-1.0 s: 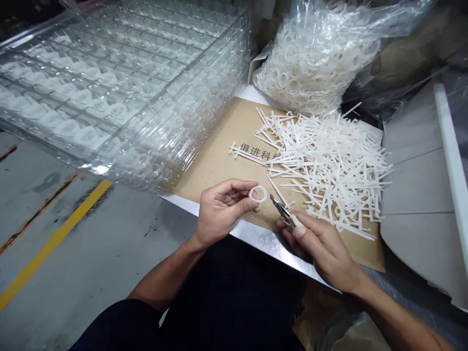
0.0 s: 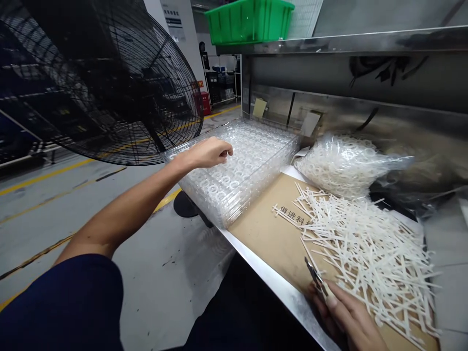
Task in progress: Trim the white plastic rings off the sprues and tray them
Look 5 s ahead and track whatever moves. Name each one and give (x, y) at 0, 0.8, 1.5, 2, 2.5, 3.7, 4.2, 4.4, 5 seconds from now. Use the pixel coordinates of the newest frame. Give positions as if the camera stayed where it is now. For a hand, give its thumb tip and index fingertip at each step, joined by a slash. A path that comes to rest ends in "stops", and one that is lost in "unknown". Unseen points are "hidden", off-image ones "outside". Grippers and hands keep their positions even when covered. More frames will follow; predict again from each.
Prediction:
small cutters with cream handles: (320, 284) (322, 291) (296, 326) (294, 333) outside (323, 296) (328, 299) (339, 294) (328, 271)
white plastic ring: hidden hidden hidden hidden hidden (311, 268) (309, 270) (313, 266) (300, 241)
white plastic sprue: (310, 255) (310, 255) (310, 255) (340, 307) (342, 290) (326, 277) (321, 275) (326, 270) hidden
left hand: (224, 158)/(231, 157) (224, 151)/(230, 153) (298, 254)/(303, 251) (354, 306)/(360, 314) (341, 313)/(355, 327) (309, 270)/(314, 276) (307, 273)/(313, 277) (317, 282)/(319, 259) (300, 248)/(299, 239)
right hand: (327, 292)/(307, 287) (326, 299)/(315, 310) (308, 343)/(301, 323) outside/(300, 327) outside/(310, 326) (325, 310)/(322, 282) (327, 309)/(321, 278) (336, 306)/(327, 273) (336, 283)/(315, 259)

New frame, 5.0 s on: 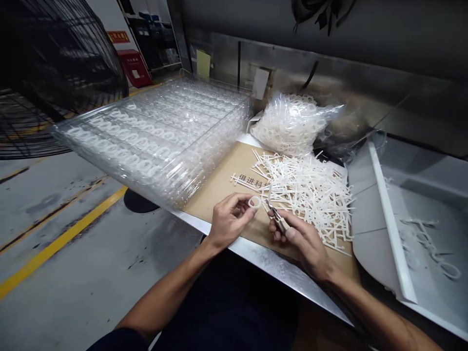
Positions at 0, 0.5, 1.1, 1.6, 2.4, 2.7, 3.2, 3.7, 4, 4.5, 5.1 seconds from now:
left hand: (256, 208)/(254, 201) (258, 212)/(257, 202) (260, 214)/(260, 203) (261, 215)/(261, 203) (262, 215)/(261, 205) (262, 214)/(259, 204) (262, 216)/(258, 205) (262, 215)/(258, 205) (257, 211)/(256, 207) (250, 206)/(251, 214) (250, 209)/(251, 206)
right hand: (285, 228)/(270, 214) (284, 228)/(273, 232) (283, 228)/(273, 230) (282, 227)/(274, 234) (282, 227)/(279, 243) (281, 226)/(275, 237) (281, 227)/(284, 245) (281, 227)/(278, 241) stops

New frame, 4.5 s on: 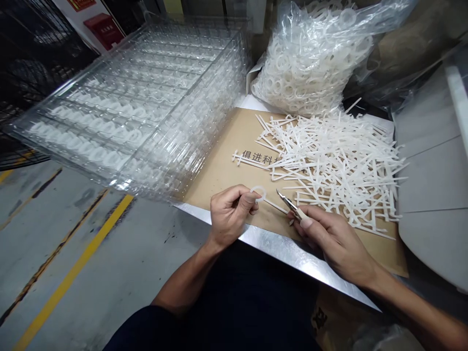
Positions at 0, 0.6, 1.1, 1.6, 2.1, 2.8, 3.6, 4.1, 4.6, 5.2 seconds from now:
white plastic ring: (258, 194) (255, 193) (262, 194) (264, 197) (262, 193) (72, 92) hidden hidden hidden hidden
left hand: (256, 193)/(259, 201) (256, 198)/(258, 193) (272, 211)/(258, 185) (273, 213)/(261, 189) (267, 203)/(265, 185) (99, 101)/(98, 78) (59, 131)/(55, 103) (161, 257)/(163, 245) (216, 317)/(220, 296) outside
right hand: (298, 215)/(297, 231) (299, 216)/(295, 228) (299, 217)/(296, 230) (298, 217)/(298, 231) (301, 219)/(292, 222) (304, 219)/(292, 213) unknown

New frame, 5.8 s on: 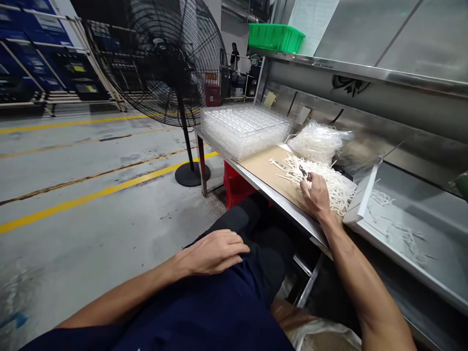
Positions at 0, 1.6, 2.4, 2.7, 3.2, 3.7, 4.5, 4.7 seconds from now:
small cutters with cream handles: (305, 175) hidden (285, 189) (285, 189) (285, 190) (292, 185) stops
white plastic ring: hidden hidden (264, 162) (262, 165) (265, 170) (273, 165) (284, 171) (284, 172)
white plastic sprue: hidden (413, 216) (263, 176) (263, 180) (267, 181) (276, 175) (286, 182) (286, 182)
white plastic ring: hidden hidden (275, 169) (275, 173) (277, 174) (288, 165) (296, 172) (296, 172)
left hand: (241, 258)/(249, 254) (423, 212)/(417, 212) (266, 160)/(265, 166) (266, 163)/(264, 168) (266, 168)/(266, 166) (272, 167)/(272, 164) (283, 175)/(284, 167) (283, 175)/(283, 168)
right hand: (302, 182)/(305, 175) (303, 184)/(307, 177) (285, 193)/(287, 184) (285, 194)/(288, 181) (285, 193)/(289, 183) (292, 187)/(292, 180) (296, 184)/(290, 185) (296, 184)/(290, 186)

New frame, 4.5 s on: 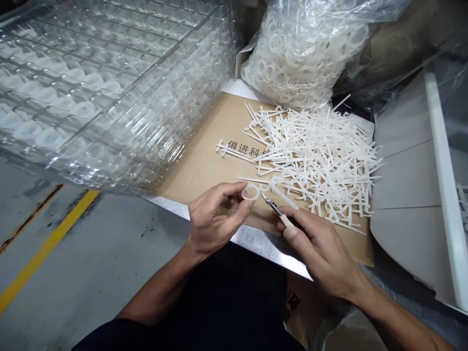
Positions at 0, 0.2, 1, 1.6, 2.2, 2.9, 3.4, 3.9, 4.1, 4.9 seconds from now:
small cutters with cream handles: (279, 213) (279, 214) (280, 213) (281, 211) (281, 211) (278, 214) (274, 218) (276, 218) (275, 218) (249, 255)
white plastic ring: (251, 191) (251, 193) (254, 194) (256, 195) (257, 194) (251, 190) (190, 206) (26, 47) hidden hidden
left hand: (250, 200)/(246, 185) (250, 201)/(246, 186) (253, 202)/(250, 188) (254, 203)/(253, 189) (255, 203)/(254, 189) (253, 197)/(249, 182) (197, 214)/(191, 199) (52, 68)/(72, 40) (116, 83)/(133, 79) (298, 198)/(297, 196)
right hand: (285, 224)/(272, 214) (284, 223)/(272, 215) (284, 221)/(276, 227) (284, 219)/(278, 231) (285, 219)/(282, 238) (281, 222)/(286, 242) (280, 227)/(280, 243) (279, 225)/(271, 230) (278, 226)/(277, 242) (257, 267)/(262, 248)

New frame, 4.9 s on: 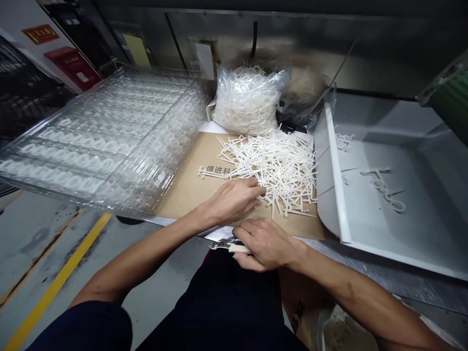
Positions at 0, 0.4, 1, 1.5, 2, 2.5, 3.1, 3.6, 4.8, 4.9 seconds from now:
small cutters with cream handles: (230, 248) (228, 247) (230, 245) (241, 219) (246, 210) stops
white plastic sprue: hidden hidden (216, 200) (221, 188) hidden hidden hidden hidden hidden hidden
white plastic ring: hidden hidden (206, 189) (203, 191) (220, 197) (223, 200) (226, 201) (226, 201) (218, 196) (218, 196)
left hand: (257, 197)/(259, 197) (255, 204)/(256, 209) (212, 194)/(217, 180) (208, 197)/(204, 183) (227, 203)/(220, 189) (229, 207)/(223, 190) (231, 208)/(225, 191) (232, 209)/(226, 191) (221, 201)/(222, 187) (220, 200)/(220, 186)
right hand: (235, 254)/(240, 241) (234, 253)/(240, 241) (235, 254)/(239, 239) (242, 226)/(236, 220) (247, 216)/(243, 214) (246, 216)/(241, 215) (247, 214)/(245, 222) (247, 213)/(246, 222) (247, 212)/(248, 226) (247, 213)/(250, 227)

